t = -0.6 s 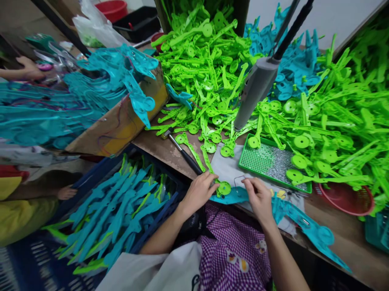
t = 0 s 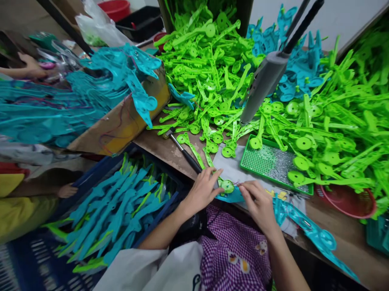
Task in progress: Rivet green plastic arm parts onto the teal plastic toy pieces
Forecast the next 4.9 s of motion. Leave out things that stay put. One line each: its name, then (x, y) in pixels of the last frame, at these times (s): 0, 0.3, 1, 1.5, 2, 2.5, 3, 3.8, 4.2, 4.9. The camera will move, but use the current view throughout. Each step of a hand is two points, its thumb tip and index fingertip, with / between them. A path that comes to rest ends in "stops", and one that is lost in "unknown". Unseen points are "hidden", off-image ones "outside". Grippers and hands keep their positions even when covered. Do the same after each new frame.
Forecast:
green plastic arm, hollow half: (213, 167) (216, 173) (216, 176) (215, 176) (210, 167) (211, 171) (212, 173) (213, 175) (204, 166) (215, 176)
left hand: (226, 191)/(226, 172) (228, 187)/(231, 190) (216, 163)/(218, 157) (218, 161)/(219, 154) (213, 181)/(217, 173) (213, 181)/(217, 174) (212, 182)/(217, 175) (207, 162)/(208, 159) stops
right hand: (240, 187)/(235, 186) (249, 190)/(245, 188) (240, 178)/(239, 183) (231, 175)/(230, 177) (211, 160)/(211, 162) (210, 161)/(211, 162) (208, 161)/(211, 163) (208, 161)/(213, 165) (205, 168)/(205, 170) (219, 169)/(219, 171)

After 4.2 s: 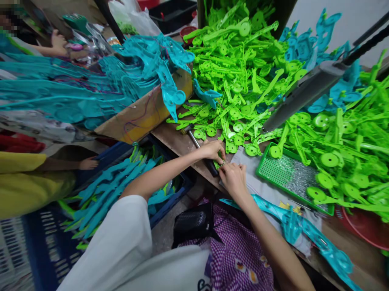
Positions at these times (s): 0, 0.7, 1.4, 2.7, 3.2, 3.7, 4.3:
green plastic arm, hollow half: (219, 167) (229, 179) (228, 176) (229, 179) (230, 179) (225, 168) (228, 173)
left hand: (223, 162)/(224, 159) (224, 163)/(224, 159) (224, 164)/(224, 159) (224, 164)/(224, 160) (225, 163)/(231, 158) (227, 189)/(238, 190) (226, 190)/(239, 191)
right hand: (221, 169)/(220, 171) (236, 172)/(235, 175) (230, 179)/(234, 182) (245, 199)/(236, 189) (248, 198)/(241, 193) (247, 197)/(242, 194) (258, 206)/(251, 198)

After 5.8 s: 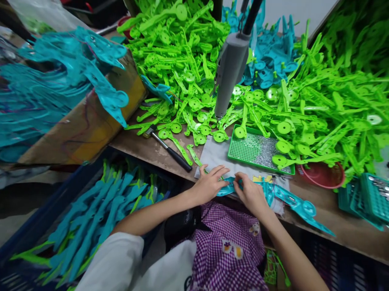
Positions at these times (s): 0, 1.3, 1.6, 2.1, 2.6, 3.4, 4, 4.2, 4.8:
green plastic arm, hollow half: (199, 162) (199, 161) (199, 163) (200, 167) (201, 167) (203, 168) (202, 167) (202, 167) (206, 173)
left hand: (223, 185)/(228, 185) (221, 184)/(229, 185) (217, 182)/(226, 181) (206, 178)/(215, 177) (207, 180)/(213, 178) (204, 181)/(211, 179) (203, 182)/(211, 178) (203, 182)/(210, 178) (210, 176)/(208, 174)
right hand: (236, 182)/(235, 176) (249, 184)/(247, 180) (233, 190)/(230, 183) (225, 190)/(221, 182) (226, 189)/(221, 181) (228, 181)/(227, 182) (228, 194)/(226, 182) stops

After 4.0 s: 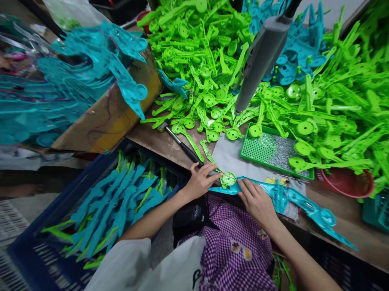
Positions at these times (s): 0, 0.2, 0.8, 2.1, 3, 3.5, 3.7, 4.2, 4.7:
green plastic arm, hollow half: (214, 163) (214, 163) (218, 170) (221, 172) (219, 170) (215, 164) (215, 164) (213, 160) (213, 161)
left hand: (214, 178)/(223, 175) (214, 178)/(222, 175) (222, 173)/(220, 171) (219, 172)/(218, 172) (216, 170)/(219, 173) (203, 171)/(209, 168) (205, 166)/(207, 163) (209, 158)/(215, 155) (210, 156)/(211, 156)
right hand: (239, 193)/(238, 180) (239, 194)/(237, 181) (239, 194)/(237, 181) (239, 194)/(237, 180) (239, 194)/(236, 180) (240, 198)/(237, 183) (230, 174)/(226, 165) (214, 161)/(213, 160) (213, 159)/(211, 158)

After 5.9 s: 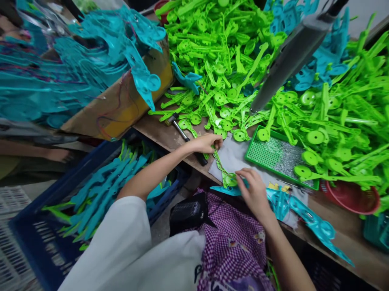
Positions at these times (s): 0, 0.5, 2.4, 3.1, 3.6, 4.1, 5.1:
long teal plastic toy piece: (281, 203) (282, 203) (296, 203) (296, 200) (287, 206) stops
translucent white plastic blade: hidden hidden hidden hidden (244, 87) (212, 192) (219, 168)
right hand: (239, 179)/(236, 175) (246, 196)/(244, 189) (262, 194)/(258, 186) (263, 197)/(259, 188) (254, 172)/(243, 165) (227, 211)/(225, 193) (240, 181)/(237, 174)

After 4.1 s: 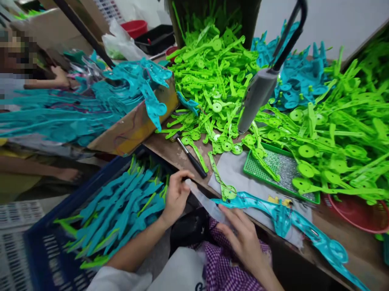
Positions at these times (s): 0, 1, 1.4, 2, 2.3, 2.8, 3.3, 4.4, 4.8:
translucent white plastic blade: (205, 202) (214, 180) (214, 180) (218, 176) (215, 177) (216, 176) (213, 173) (215, 180) (215, 180)
right hand: (223, 224)/(219, 204) (238, 194)/(235, 187) (237, 194)/(235, 189) (240, 194)/(239, 188) (238, 195)/(230, 186) (221, 159)/(215, 155) (224, 178)/(220, 170) (235, 180)/(231, 166) (244, 196)/(239, 186)

